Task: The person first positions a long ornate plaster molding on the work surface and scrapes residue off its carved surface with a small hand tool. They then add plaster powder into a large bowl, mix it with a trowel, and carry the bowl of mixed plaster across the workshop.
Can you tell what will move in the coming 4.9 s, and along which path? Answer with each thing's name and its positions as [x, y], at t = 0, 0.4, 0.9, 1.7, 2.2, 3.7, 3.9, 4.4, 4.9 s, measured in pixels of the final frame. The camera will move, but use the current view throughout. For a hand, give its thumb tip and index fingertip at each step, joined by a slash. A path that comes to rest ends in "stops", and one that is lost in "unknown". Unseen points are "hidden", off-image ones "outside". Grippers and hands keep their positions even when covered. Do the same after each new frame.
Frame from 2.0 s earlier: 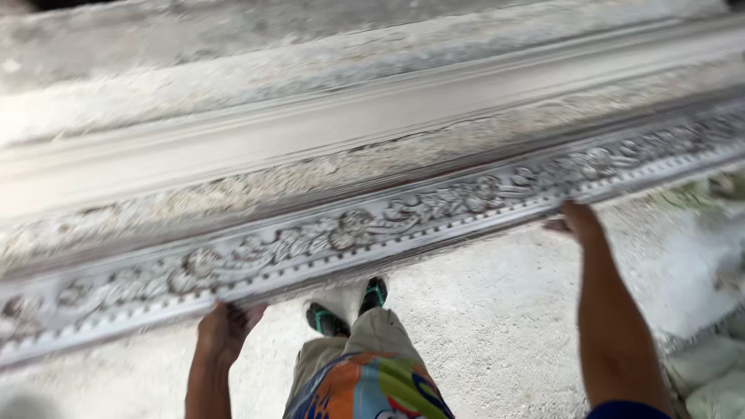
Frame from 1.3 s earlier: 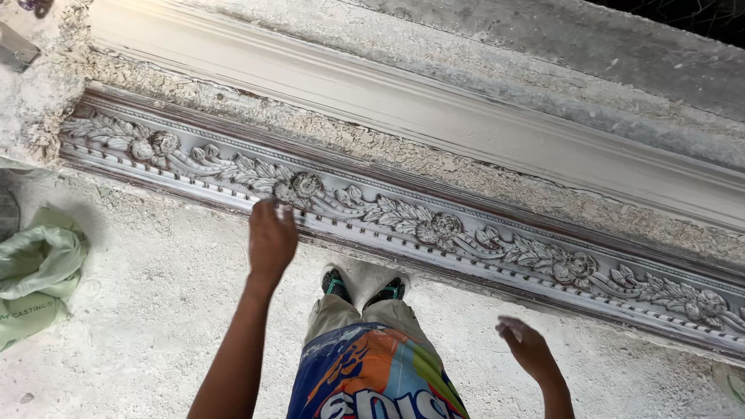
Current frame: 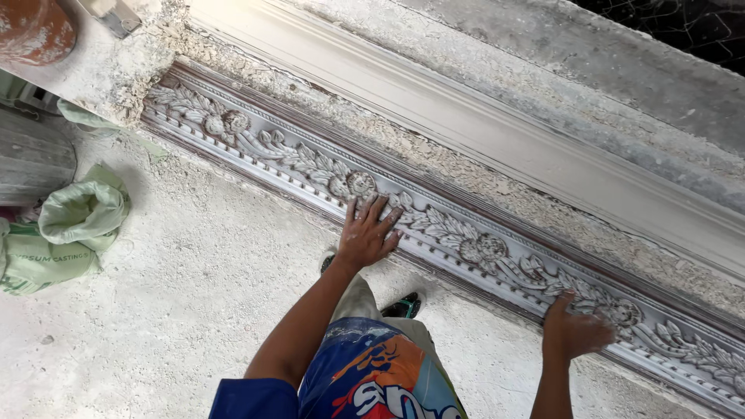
left hand: [399, 234]/[401, 210] [382, 227]/[385, 205] [362, 224]/[362, 202] [366, 202]/[361, 187] [372, 199]/[369, 172] outside outside outside outside
right hand: [573, 289]/[608, 312] [564, 277]/[602, 317] [536, 282]/[571, 307] [620, 322]/[654, 338] [602, 285]/[638, 285] [266, 87]/[270, 90] [264, 96]/[268, 97] [214, 84]/[224, 83] [207, 106]/[219, 105]

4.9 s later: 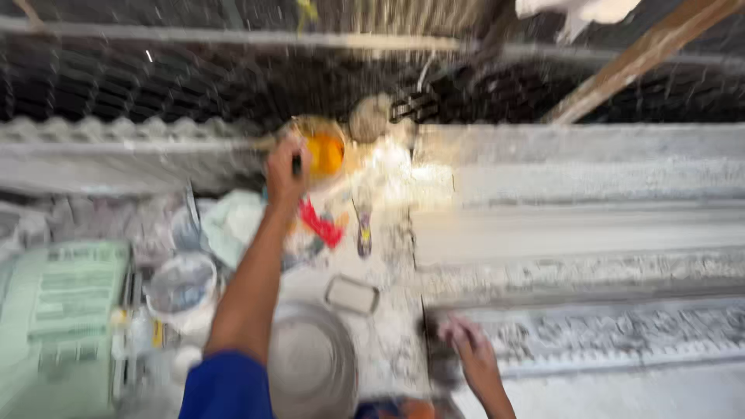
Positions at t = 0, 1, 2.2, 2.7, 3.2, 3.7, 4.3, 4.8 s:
paintbrush with black and red handle: [297, 157] [567, 357] outside outside outside outside outside [730, 317]
left hand: [313, 142]/[310, 138] [576, 354]/[586, 346] outside outside outside outside outside [721, 320]/[727, 312]
right hand: [458, 330]/[451, 319] outside/[586, 412] outside outside outside outside outside outside

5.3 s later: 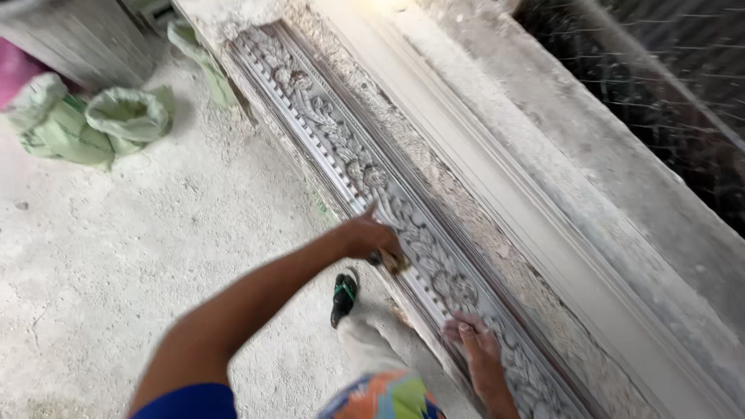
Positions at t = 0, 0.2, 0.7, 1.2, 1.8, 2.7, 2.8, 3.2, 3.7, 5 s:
paintbrush with black and red handle: [389, 260] [331, 198] [245, 87] [289, 61] [432, 237] outside outside outside outside outside
left hand: [375, 253]/[398, 258] [314, 183]/[342, 193] [244, 79]/[260, 83] [288, 67]/[282, 65] [431, 246]/[420, 237] outside outside outside outside outside
right hand: [464, 322]/[454, 314] [421, 268]/[414, 262] [347, 188]/[345, 187] [332, 214]/[335, 216] [399, 329]/[413, 325] outside outside outside outside outside

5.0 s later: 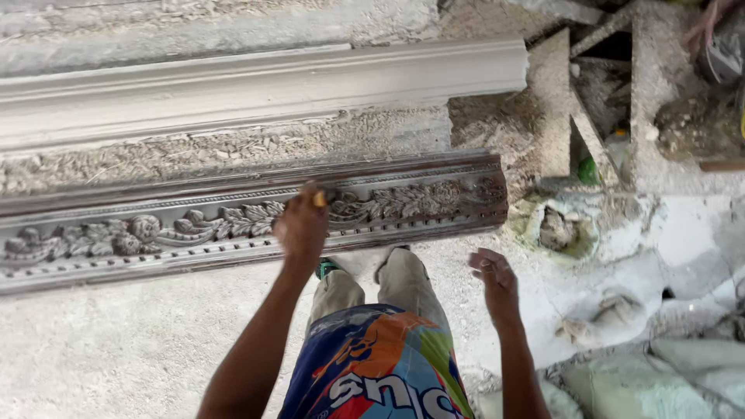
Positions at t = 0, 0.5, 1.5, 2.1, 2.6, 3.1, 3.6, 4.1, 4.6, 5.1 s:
paintbrush with black and red handle: [318, 200] [261, 200] [169, 201] [127, 207] [117, 245] [58, 226] outside outside outside outside
left hand: [332, 208]/[320, 190] [295, 193]/[287, 199] [199, 201]/[185, 201] [152, 214]/[125, 195] [109, 242]/[89, 232] [66, 229]/[51, 213] outside outside outside outside
right hand: [486, 261]/[480, 251] [443, 214]/[432, 210] [323, 209]/[318, 205] [249, 224]/[248, 219] [197, 199]/[198, 196] [128, 220]/[139, 218] [115, 241]/[128, 231] [73, 228]/[82, 222] [22, 239]/[33, 237] outside

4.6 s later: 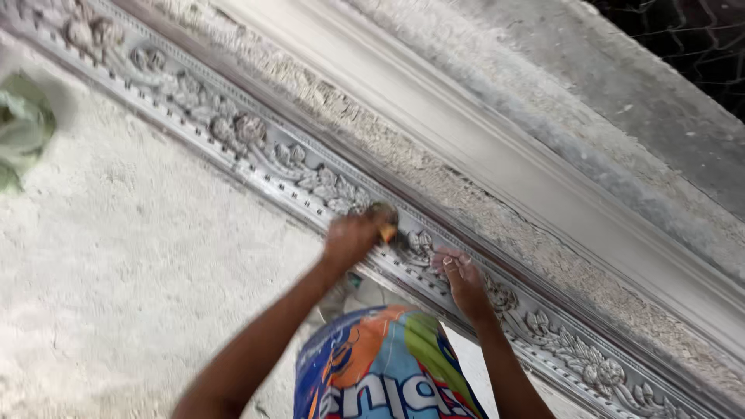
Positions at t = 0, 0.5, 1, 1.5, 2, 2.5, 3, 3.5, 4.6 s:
paintbrush with black and red handle: [385, 227] [390, 212] [328, 199] [259, 116] [253, 156] [204, 92] [173, 56] [115, 47] [276, 136]
left hand: [397, 243]/[403, 214] [375, 200]/[381, 189] [333, 196]/[337, 187] [269, 132]/[273, 130] [239, 138]/[241, 125] [217, 99]/[211, 116] [175, 63]/[171, 53] [122, 41]/[123, 37] [282, 142]/[284, 136]
right hand: [448, 260]/[439, 253] [430, 233]/[425, 224] [388, 244]/[385, 236] [358, 156]/[358, 149] [360, 87]/[386, 58] [297, 109]/[306, 78] [248, 90]/[257, 71] [231, 94]/[241, 82] [307, 280]/[315, 270]

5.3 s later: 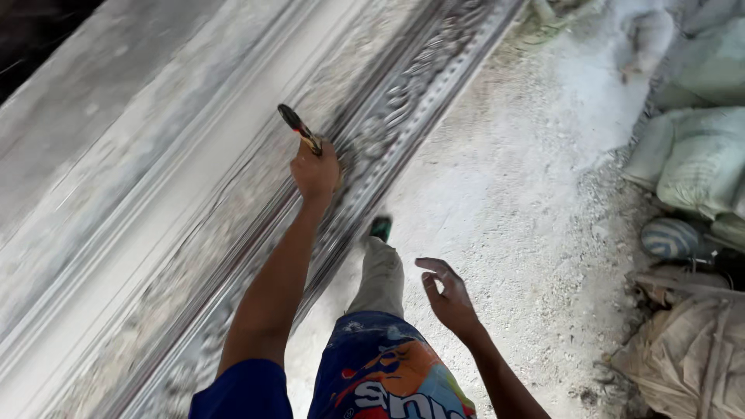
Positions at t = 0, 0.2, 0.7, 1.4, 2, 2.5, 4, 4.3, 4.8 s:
paintbrush with black and red handle: [312, 142] [383, 70] outside [496, 36] [342, 207] [178, 386] outside outside outside
left hand: [325, 143]/[322, 149] [394, 65]/[389, 69] outside [506, 36]/[494, 13] [349, 203]/[324, 196] [195, 384]/[163, 390] outside outside outside
right hand: [425, 274]/[418, 262] [448, 217]/[442, 206] [510, 120]/[501, 117] [528, 117]/[517, 117] [431, 162]/[420, 165] [288, 305]/[284, 305] outside outside outside

